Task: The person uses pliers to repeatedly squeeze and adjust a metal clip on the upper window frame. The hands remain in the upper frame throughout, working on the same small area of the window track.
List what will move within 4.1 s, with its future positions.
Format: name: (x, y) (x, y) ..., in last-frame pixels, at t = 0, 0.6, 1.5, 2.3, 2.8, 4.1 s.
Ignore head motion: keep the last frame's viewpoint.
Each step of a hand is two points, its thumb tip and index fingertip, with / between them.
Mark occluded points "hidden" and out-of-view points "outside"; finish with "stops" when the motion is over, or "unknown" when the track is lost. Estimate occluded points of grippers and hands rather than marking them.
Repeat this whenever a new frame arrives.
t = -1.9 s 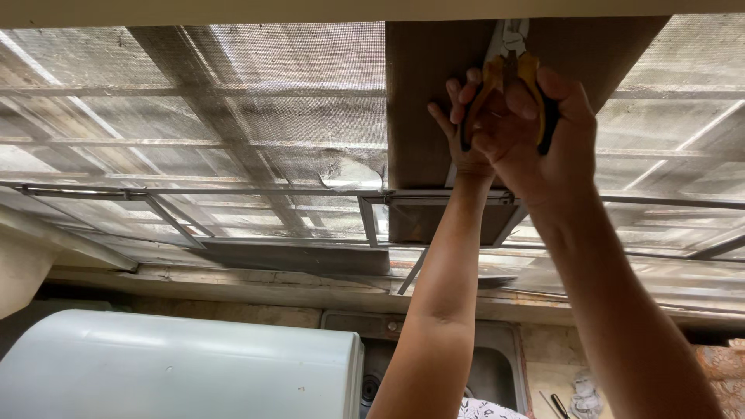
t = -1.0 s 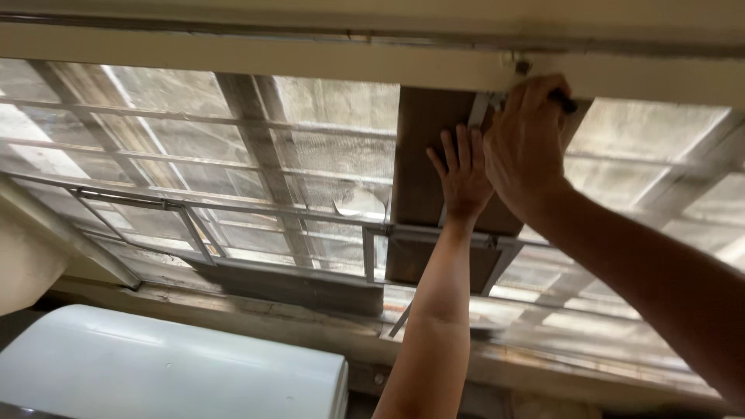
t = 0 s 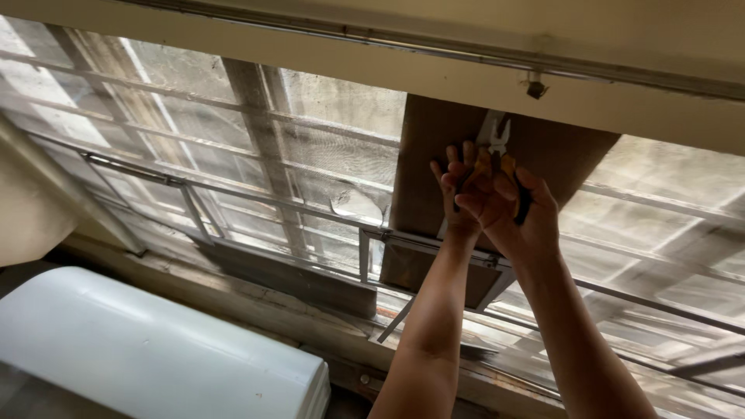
yellow and black pliers: (495, 165) (483, 149) (478, 156) (482, 147) (478, 145) (483, 154)
left hand: (485, 179)/(475, 152) (427, 161)/(458, 160) (464, 175)/(462, 160) (500, 186)/(481, 155) (502, 178)/(482, 151) (501, 186)/(483, 158)
right hand: (526, 166)/(514, 200) (513, 150)/(485, 167) (503, 155)/(483, 184) (514, 145)/(494, 171) (507, 149)/(463, 145) (518, 155)/(488, 172)

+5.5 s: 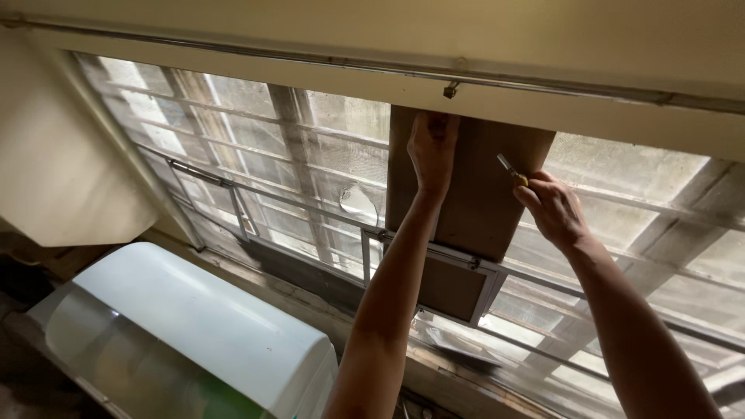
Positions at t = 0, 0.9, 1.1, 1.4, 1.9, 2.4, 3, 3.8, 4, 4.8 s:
yellow and black pliers: (519, 179) (523, 197) (527, 197) (532, 195) (537, 198) (535, 199) (531, 198) stops
right hand: (516, 188)/(520, 197) (528, 206)/(524, 203) (531, 207)/(527, 203) (537, 206)/(534, 205) (543, 208)/(541, 210) (541, 209)/(536, 207) (537, 209)/(533, 207) (532, 209)/(528, 209) stops

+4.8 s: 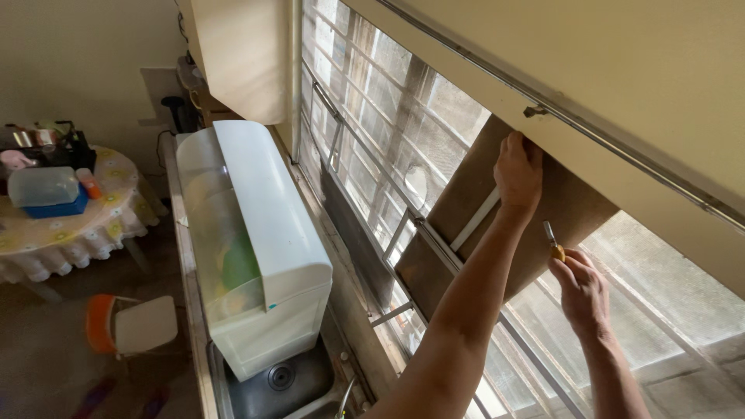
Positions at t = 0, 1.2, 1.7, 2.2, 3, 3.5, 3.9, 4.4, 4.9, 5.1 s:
yellow and black pliers: (556, 250) (557, 236) stops
left hand: (536, 141)/(527, 139) (538, 129)/(530, 131) (537, 131)/(527, 133) (543, 125)/(534, 130) (540, 123)/(532, 128) (537, 128)/(532, 122) (541, 124)/(533, 118) (541, 127)/(531, 124) stops
right hand: (555, 261)/(550, 260) (555, 246)/(553, 252) (553, 250)/(553, 255) (558, 241)/(555, 252) stops

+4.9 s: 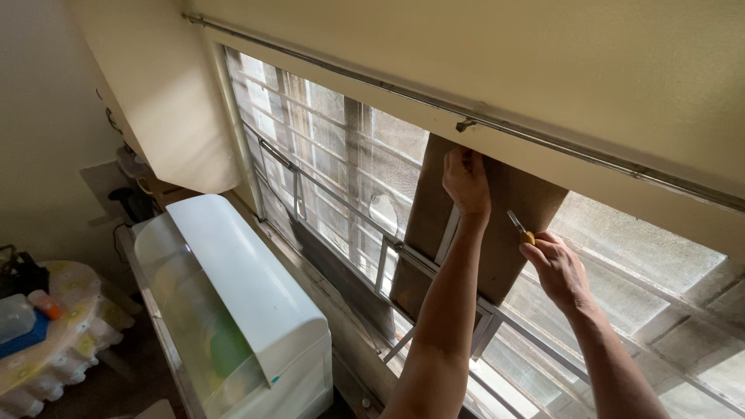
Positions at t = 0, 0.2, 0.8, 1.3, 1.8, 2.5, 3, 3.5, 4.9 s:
yellow and black pliers: (526, 236) (528, 238) (529, 233) (536, 233) (472, 200) (451, 188) (466, 191) (459, 191) (467, 203)
left hand: (476, 148)/(469, 147) (479, 149)/(472, 149) (481, 144)/(472, 143) (489, 161)/(470, 145) (496, 214)/(490, 187) (506, 216)/(498, 194) (507, 228)/(506, 202) (506, 219)/(499, 195) (509, 226)/(508, 199)
right hand: (525, 245)/(525, 252) (527, 244)/(526, 250) (528, 241)/(528, 247) (538, 237)/(526, 247) (498, 203)/(474, 229) (471, 195)/(441, 216) (485, 197)/(457, 221) (480, 199)/(450, 220) (495, 212)/(466, 229)

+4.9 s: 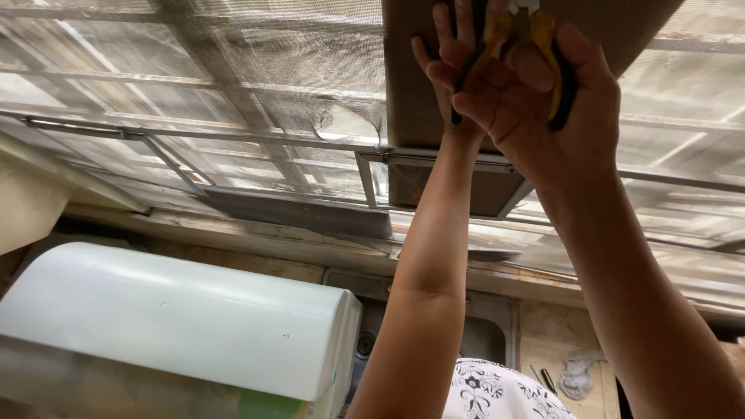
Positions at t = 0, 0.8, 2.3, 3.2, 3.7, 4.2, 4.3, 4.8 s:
yellow and black pliers: (516, 41) (543, 40) hidden (508, 10) (513, 14) (518, 18) (523, 2) (588, 23)
left hand: (506, 49)/(490, 5) (496, 57)/(486, 13) (517, 45)/(498, 3) (502, 45)/(480, 1) (518, 43)/(498, 5) (496, 32)/outside (500, 33)/outside (518, 35)/outside
right hand: (577, 28)/(551, 91) outside/(550, 33) (684, 222)/(677, 249) outside/(536, 57) outside/(519, 39) (571, 11)/(546, 80) (577, 1)/(548, 68) outside/(561, 16)

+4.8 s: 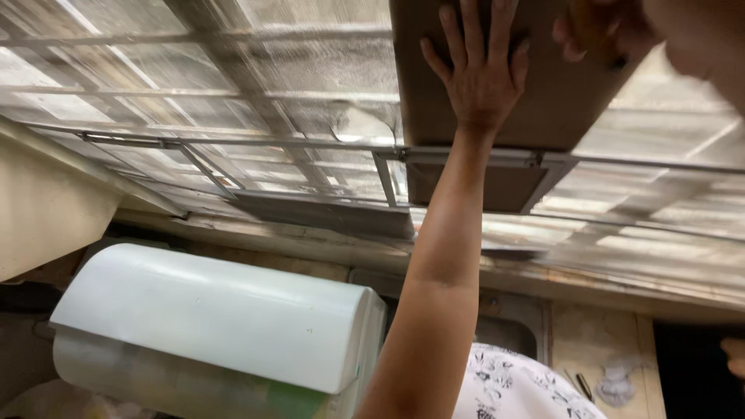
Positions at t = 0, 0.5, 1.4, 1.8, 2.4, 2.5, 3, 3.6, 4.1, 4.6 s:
yellow and black pliers: (591, 26) (539, 40) (573, 10) (538, 13) (556, 6) (591, 15) (530, 26) outside (544, 27) outside
right hand: outside/(565, 19) (590, 18)/(559, 80) (587, 16)/(546, 38) (594, 3)/(564, 71) outside outside (583, 8)/(567, 85) outside/(577, 13) (592, 0)/(524, 32) outside/(560, 11)

